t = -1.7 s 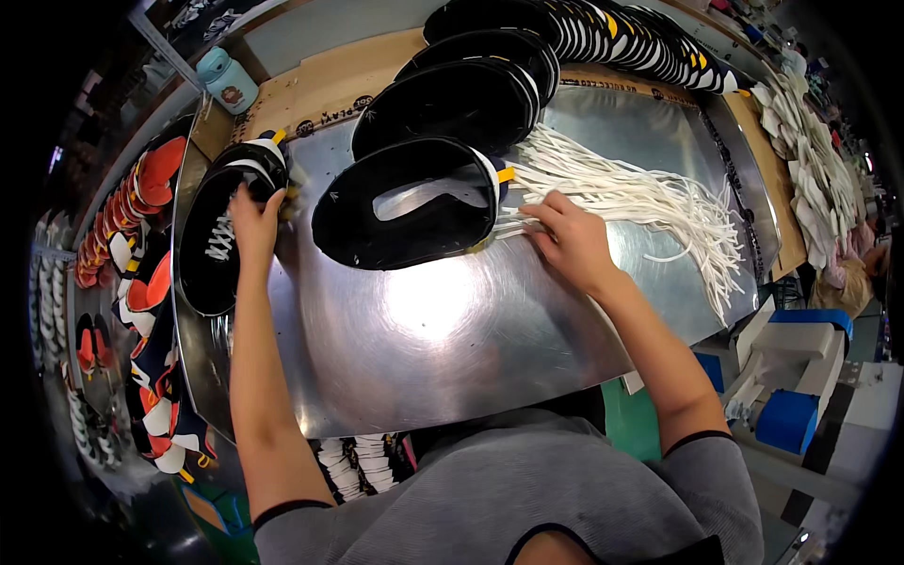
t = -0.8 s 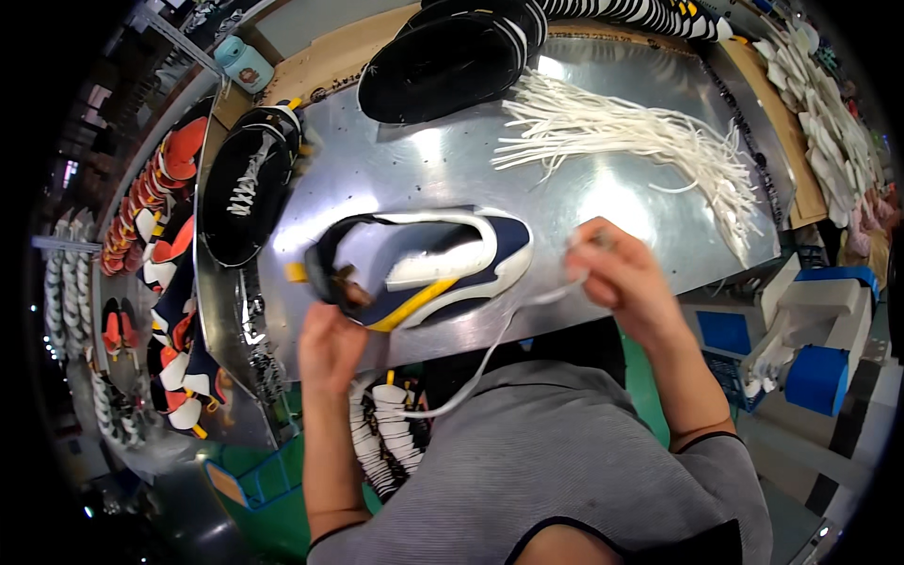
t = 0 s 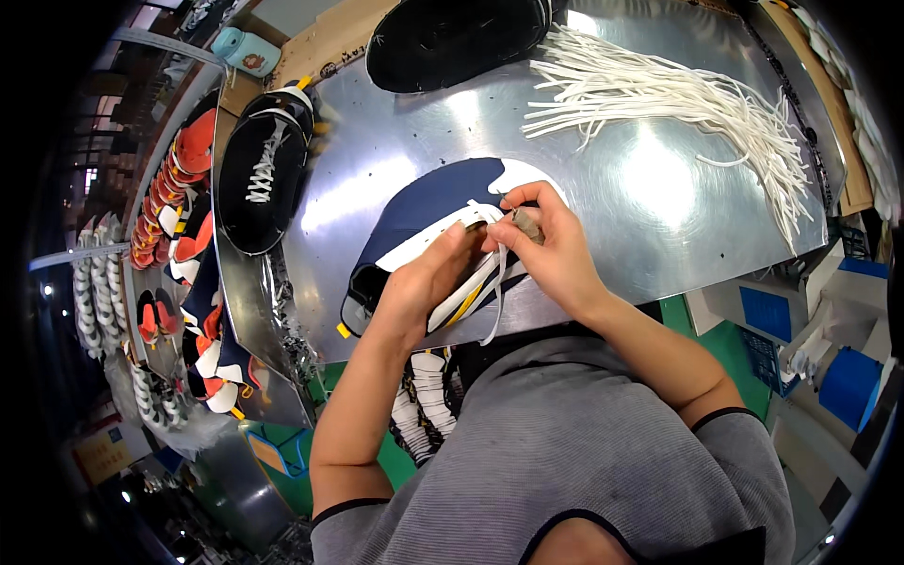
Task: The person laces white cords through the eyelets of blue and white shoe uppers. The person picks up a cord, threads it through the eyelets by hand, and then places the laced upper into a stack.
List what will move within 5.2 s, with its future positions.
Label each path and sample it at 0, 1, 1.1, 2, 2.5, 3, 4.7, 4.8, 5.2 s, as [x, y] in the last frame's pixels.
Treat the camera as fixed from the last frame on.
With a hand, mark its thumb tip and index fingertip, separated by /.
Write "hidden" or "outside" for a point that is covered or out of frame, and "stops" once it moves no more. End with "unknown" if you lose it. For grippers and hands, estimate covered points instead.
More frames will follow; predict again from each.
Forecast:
blue and white shoe upper: [441, 237] [446, 262] [440, 273] [461, 251] [459, 199] [452, 139] [467, 248] [467, 248] [475, 249]
white cord: [499, 275] [509, 301] [513, 304] [497, 298] [513, 273] [537, 230] [512, 242] stops
awl with wrapped handle: [525, 223] [531, 254] [533, 255] [578, 197] [588, 268] [592, 328] [538, 191] [539, 191] [531, 186]
left hand: [456, 222]/[486, 228] [492, 262]/[490, 249] [502, 268]/[500, 255] [452, 263]/[444, 243] [484, 263]/[476, 243] [448, 221]/[442, 202] [512, 270]/[500, 261] stops
right hand: [494, 228]/[502, 211] [529, 258]/[533, 249] [526, 261]/[533, 246] [530, 222]/[543, 195] [536, 232]/[535, 229] [564, 343]/[577, 340] [506, 202]/[502, 195] [506, 201]/[503, 193] [501, 199]/[507, 186]

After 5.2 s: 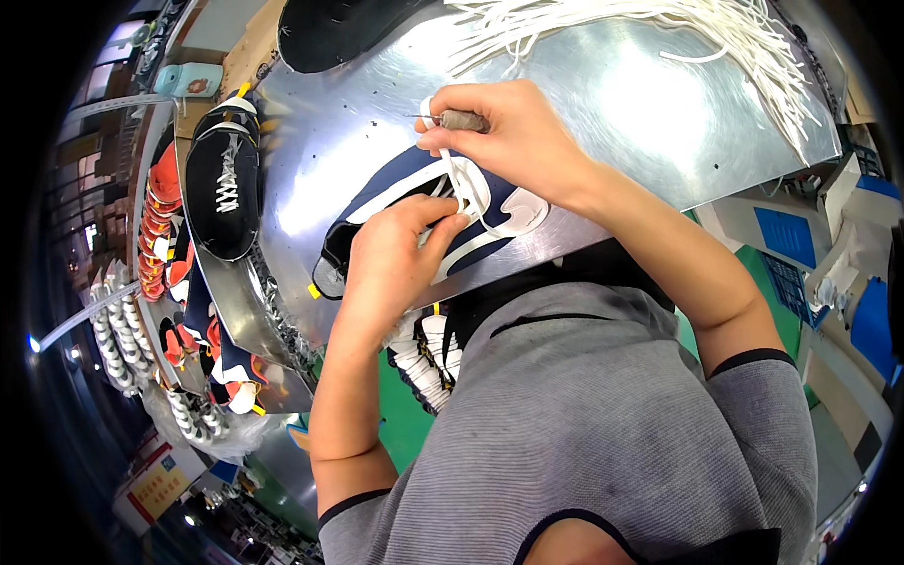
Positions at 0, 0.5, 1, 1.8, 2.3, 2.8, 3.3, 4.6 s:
blue and white shoe upper: [435, 201] [438, 194] [449, 194] [442, 196] [457, 197] [461, 196] [452, 198] [453, 203]
white cord: [458, 181] [461, 151] [473, 149] [475, 151] [480, 139] [496, 153] [495, 167] [474, 154]
awl with wrapped handle: [460, 120] [506, 221] [505, 212] hidden hidden [572, 172] [512, 137] [506, 145]
left hand: [461, 220]/[451, 214] [481, 194]/[446, 227] [477, 222]/[465, 206] [480, 191]/[476, 192] [482, 180]/[478, 180] [488, 184]/[479, 181] [493, 183]/[482, 182] [472, 176]/[476, 177]
right hand: [426, 143]/[436, 127] [515, 221]/[521, 213] [523, 219]/[527, 208] [512, 222]/[511, 206] [516, 213]/[505, 190] [548, 183]/[555, 170] [496, 154]/[500, 141] [480, 164]/[486, 162]

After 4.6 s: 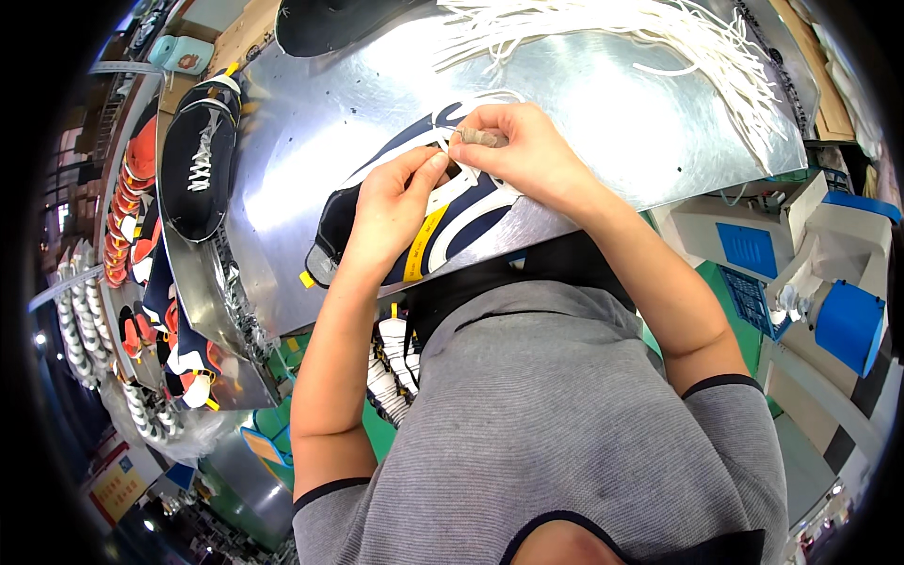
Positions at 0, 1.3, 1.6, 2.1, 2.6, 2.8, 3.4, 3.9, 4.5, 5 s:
blue and white shoe upper: [424, 191] [430, 177] [432, 175] [445, 173] [405, 148] [390, 156] [404, 159] [453, 146] [435, 129] [421, 163]
white cord: [449, 144] [454, 145] [456, 138] [535, 223] [458, 228] [469, 236] [479, 227] [342, 181] [478, 157] [476, 176]
awl with wrapped handle: [480, 137] [489, 182] [504, 166] [531, 139] [561, 111] [538, 111] [542, 118] [599, 114] [582, 125] [497, 122]
left hand: [445, 165]/[448, 167] [461, 185]/[457, 180] [462, 197]/[463, 174] [457, 244]/[468, 225] [433, 198]/[435, 183] [419, 178]/[429, 183] [410, 187]/[405, 181] [187, 254]/[185, 254] [433, 127]/[431, 114] [436, 117]/[455, 153]
right hand: [454, 152]/[460, 152] [497, 188]/[512, 185] [470, 181]/[491, 179] [539, 107]/[532, 98] [535, 138]/[533, 97] [482, 140]/[494, 100] [495, 127]/[516, 124] [555, 113]/[556, 120] [539, 136]/[529, 109] [468, 134]/[481, 102]

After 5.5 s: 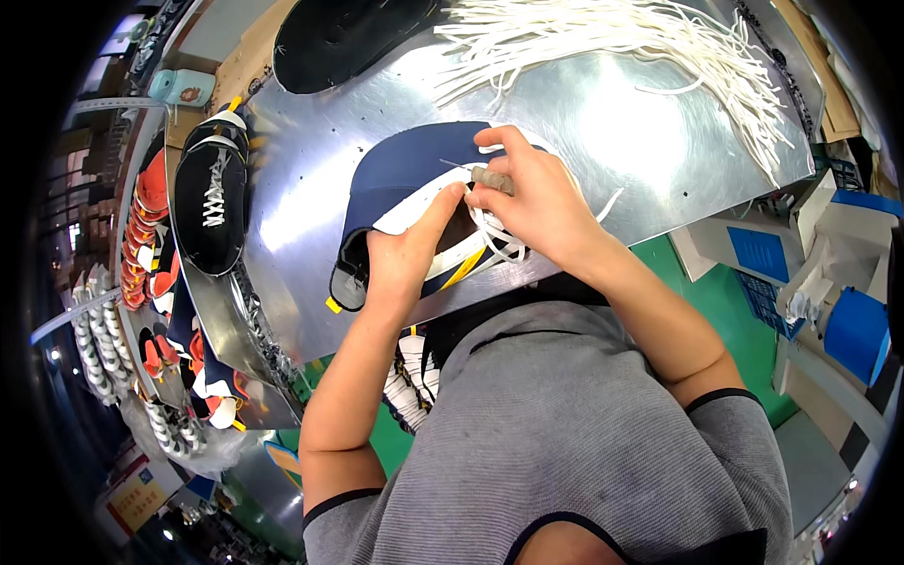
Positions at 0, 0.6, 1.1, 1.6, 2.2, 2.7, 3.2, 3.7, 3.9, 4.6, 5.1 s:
blue and white shoe upper: [431, 205] [436, 206] [441, 212] [444, 222] [444, 213] [442, 211] [443, 225] [449, 228] [459, 230] [445, 238] [452, 218]
white cord: [497, 233] [495, 235] [500, 229] [374, 213] [482, 205] [474, 197] [492, 228] [491, 258] [483, 225] [483, 249] [458, 251]
awl with wrapped handle: [490, 178] [473, 188] [474, 142] [477, 135] [485, 193] [492, 245] [588, 221] [488, 207] [530, 93] hidden hidden
left hand: [455, 190]/[451, 181] [457, 196]/[458, 190] [469, 209]/[462, 189] [203, 340]/[209, 303] [461, 242]/[440, 226] [473, 255]/[448, 241] [467, 268]/[451, 274] [479, 274]/[462, 275] [479, 281]/[443, 240] [457, 232]/[427, 205] [450, 245]/[428, 203]
right hand: [471, 194]/[483, 146] [486, 183]/[497, 168] [487, 148]/[486, 142] [480, 143]/[487, 128] [517, 215]/[515, 193] [495, 245]/[504, 233] [539, 251]/[540, 228] [469, 216]/[460, 196] [478, 141]/[464, 120] [491, 217]/[500, 203] [459, 223]/[463, 203]

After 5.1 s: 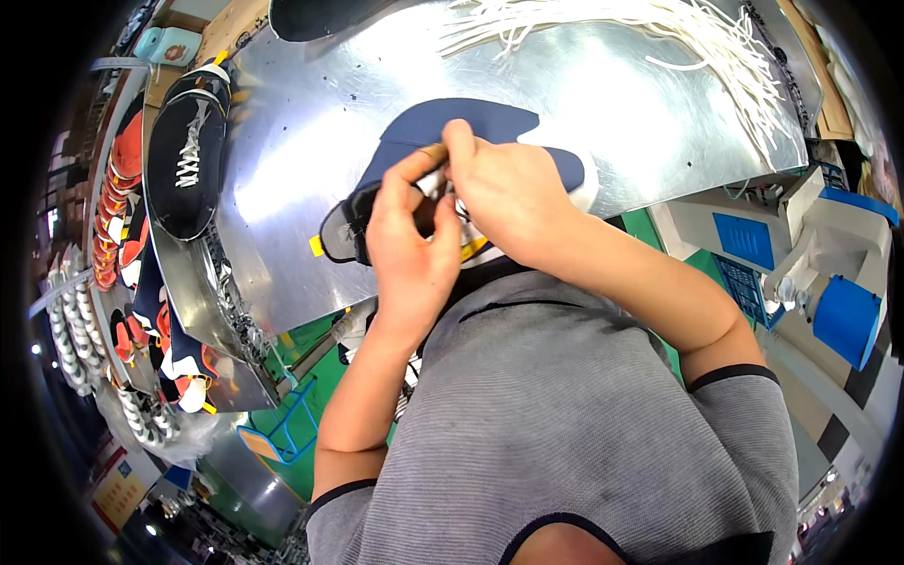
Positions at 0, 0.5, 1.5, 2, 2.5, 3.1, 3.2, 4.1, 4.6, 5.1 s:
blue and white shoe upper: [449, 169] [452, 166] [425, 108] [443, 137] [447, 141] [446, 145] [449, 145] [455, 153] [446, 163] [469, 149]
white cord: [455, 205] [491, 157] [473, 117] [485, 149] [495, 132] [494, 131] [496, 134] [478, 160] [466, 182] [513, 146]
awl with wrapped handle: hidden [539, 168] [526, 139] [525, 123] [538, 118] [562, 117] [551, 157] [635, 151] [484, 160] [486, 139]
left hand: [446, 198]/[425, 152] [426, 163]/[394, 131] [451, 172]/[430, 149] [459, 175]/[467, 139] [475, 184]/[468, 143] [496, 178]/[470, 165] [496, 178]/[470, 164] [475, 206]/[469, 198] [472, 201]/[475, 194] [480, 199]/[479, 176]
right hand: [456, 177]/[462, 153] [523, 189]/[539, 175] [489, 163]/[488, 159] [506, 135]/[503, 117] [521, 122]/[508, 100] [534, 131]/[544, 102] [547, 167]/[557, 145] [601, 157]/[596, 136] [502, 173]/[493, 159] unknown

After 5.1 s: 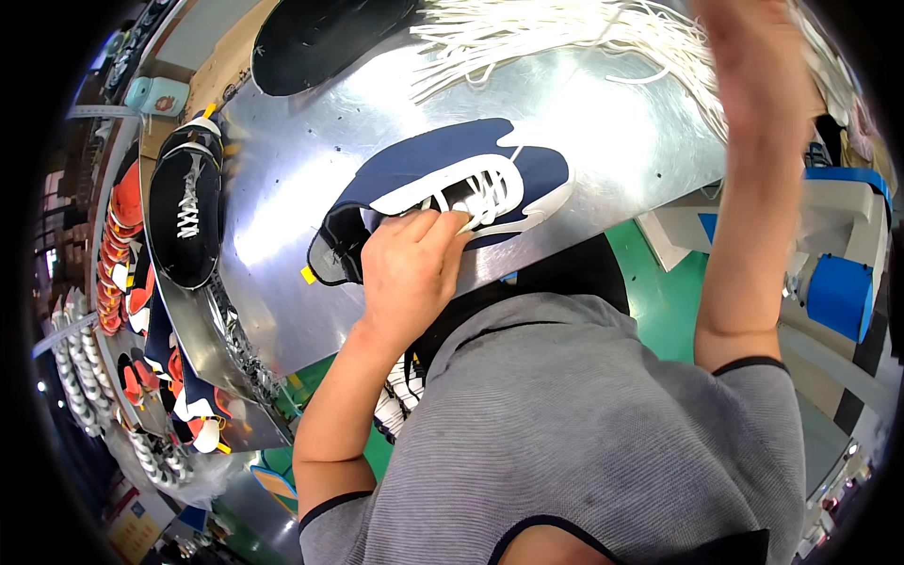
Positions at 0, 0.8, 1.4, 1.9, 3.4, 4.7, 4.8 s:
blue and white shoe upper: [445, 191] [419, 214] [419, 208] [432, 217] [433, 221] [452, 186] [455, 182]
white cord: [477, 191] [464, 206] [466, 212] [472, 223] [465, 224] [449, 225] [453, 207]
awl with wrapped handle: [460, 180] [460, 148] [464, 184] [459, 172] [489, 170] [507, 373] [489, 306]
left hand: [461, 236]/[456, 216] [442, 190]/[413, 169] [439, 202]/[422, 173] [419, 211]/[416, 177] [427, 218]/[415, 182] [423, 170]/[413, 151] [425, 161]/[415, 145]
right hand: outside [439, 169]/[441, 163] [472, 186]/[478, 173] [477, 169]/[479, 160] [497, 176]/[493, 168] [485, 334]/[465, 339] [479, 305]/[461, 303]

